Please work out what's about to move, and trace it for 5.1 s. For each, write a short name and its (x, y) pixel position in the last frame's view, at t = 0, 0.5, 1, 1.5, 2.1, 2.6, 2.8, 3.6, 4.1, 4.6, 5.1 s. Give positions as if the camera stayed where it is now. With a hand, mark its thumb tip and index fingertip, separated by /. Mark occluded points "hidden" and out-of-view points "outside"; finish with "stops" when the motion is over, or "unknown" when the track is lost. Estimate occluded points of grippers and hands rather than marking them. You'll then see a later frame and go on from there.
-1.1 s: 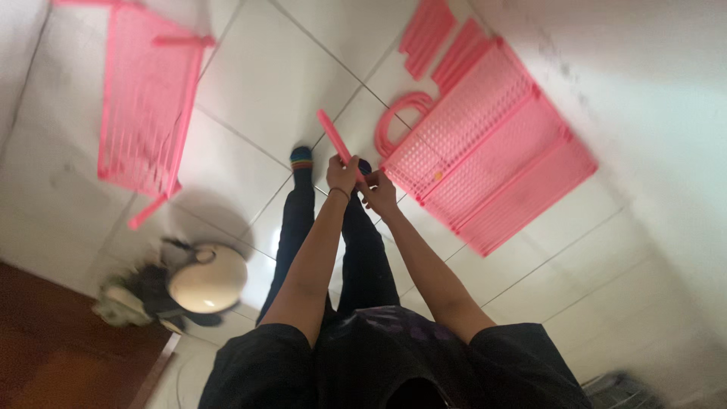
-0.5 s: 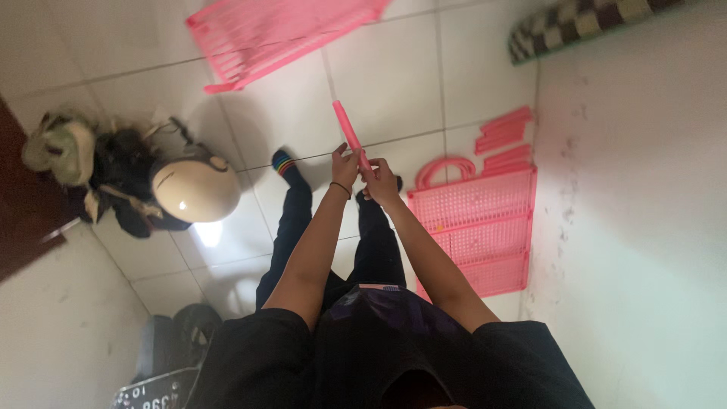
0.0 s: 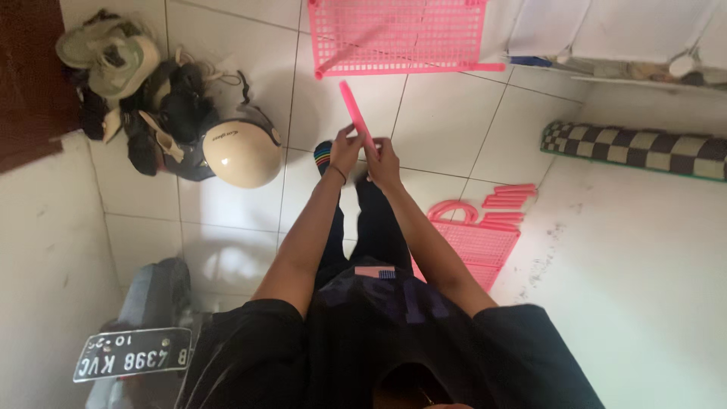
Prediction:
pink plastic tube: (359, 119) (312, 113) (294, 61) (296, 54) (298, 59) (295, 64) (293, 56) (211, 15) stops
left hand: (363, 133)/(353, 126) (320, 134)/(318, 128) (301, 92)/(297, 75) (303, 83)/(297, 65) (312, 139)/(309, 143) (305, 138)/(303, 143) (299, 130)/(296, 136) (282, 123)/(271, 121) (301, 152)/(299, 145) (357, 192)/(356, 186) (389, 190)/(387, 186)
right hand: (366, 143)/(371, 144) (322, 131)/(332, 127) (300, 75)/(306, 69) (299, 64)/(304, 59) (294, 65)/(305, 66) (291, 61)/(302, 68) (284, 52)/(296, 54) (328, 145)/(331, 147) (334, 195)/(331, 194) (371, 229)/(367, 228) (387, 219)/(382, 216)

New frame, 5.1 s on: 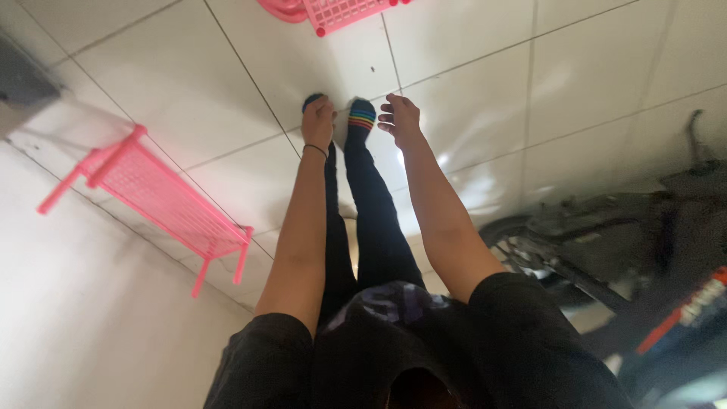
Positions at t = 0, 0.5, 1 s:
left hand: (329, 103)/(328, 97) (312, 60)/(309, 58) (321, 53)/(319, 51)
right hand: (389, 96)/(387, 97) (356, 17)/(359, 21) (397, 6)/(394, 11)

